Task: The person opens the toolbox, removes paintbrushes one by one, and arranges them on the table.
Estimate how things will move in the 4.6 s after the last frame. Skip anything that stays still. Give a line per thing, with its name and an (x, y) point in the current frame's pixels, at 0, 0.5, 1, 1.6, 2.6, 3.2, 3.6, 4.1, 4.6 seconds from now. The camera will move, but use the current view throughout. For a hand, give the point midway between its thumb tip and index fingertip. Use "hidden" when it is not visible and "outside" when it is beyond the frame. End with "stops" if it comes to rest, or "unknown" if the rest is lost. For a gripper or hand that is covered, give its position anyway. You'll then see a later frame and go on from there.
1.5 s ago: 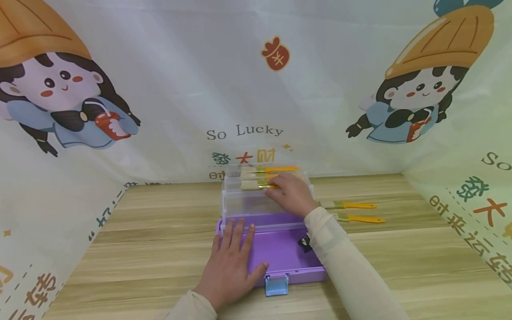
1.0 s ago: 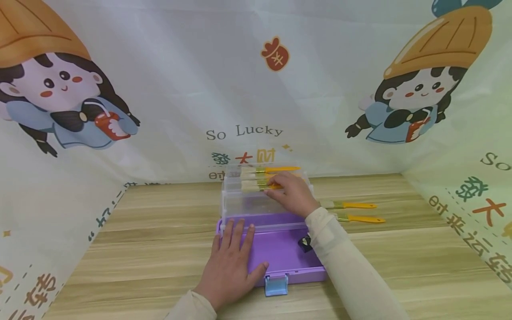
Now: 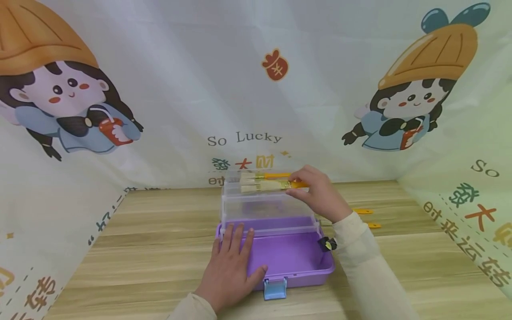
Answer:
yellow-handled paintbrush: (290, 185) (338, 205) (352, 233) (353, 234) stops
right hand: (279, 186) (323, 205) (335, 229) (334, 232) (275, 184) (259, 187) stops

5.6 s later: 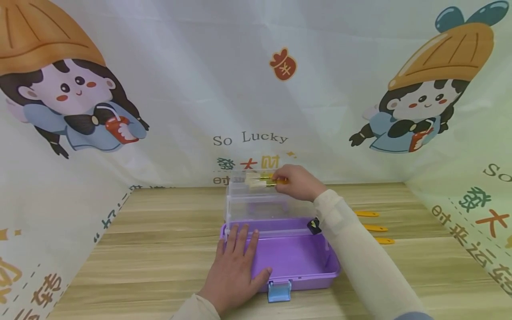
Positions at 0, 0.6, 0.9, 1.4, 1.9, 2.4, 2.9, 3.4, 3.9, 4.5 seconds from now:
yellow-handled paintbrush: (276, 182) (289, 187) (303, 192) (335, 204) (363, 226) (366, 249) stops
right hand: (267, 183) (279, 186) (292, 190) (320, 201) (346, 222) (346, 246) (347, 246) (342, 229) (297, 184) (263, 178)

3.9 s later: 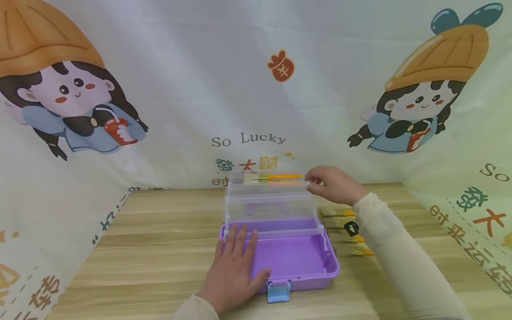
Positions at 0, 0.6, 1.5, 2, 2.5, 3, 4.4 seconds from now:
right hand: (296, 185) (262, 179) stops

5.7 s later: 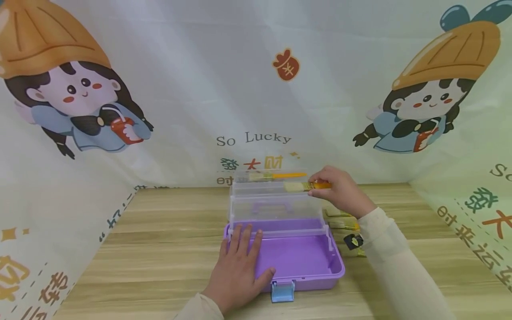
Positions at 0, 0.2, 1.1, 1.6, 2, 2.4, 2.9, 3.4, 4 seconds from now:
yellow-handled paintbrush: (312, 186) (322, 194) (368, 240) (375, 262) (376, 264) (378, 266) stops
right hand: (298, 187) (308, 195) (345, 236) (352, 257) (352, 261) (354, 262) (340, 231) (291, 180) (270, 173)

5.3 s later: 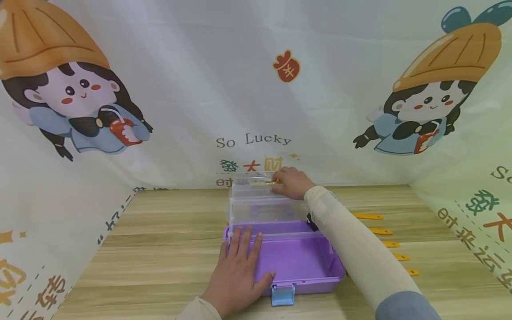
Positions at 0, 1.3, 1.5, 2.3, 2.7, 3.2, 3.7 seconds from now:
yellow-handled paintbrush: (278, 182) (276, 179) (277, 178) (296, 173) (320, 189) (364, 231) (380, 267)
right hand: (265, 184) (265, 181) (265, 180) (286, 176) (308, 190) (346, 228) (358, 263)

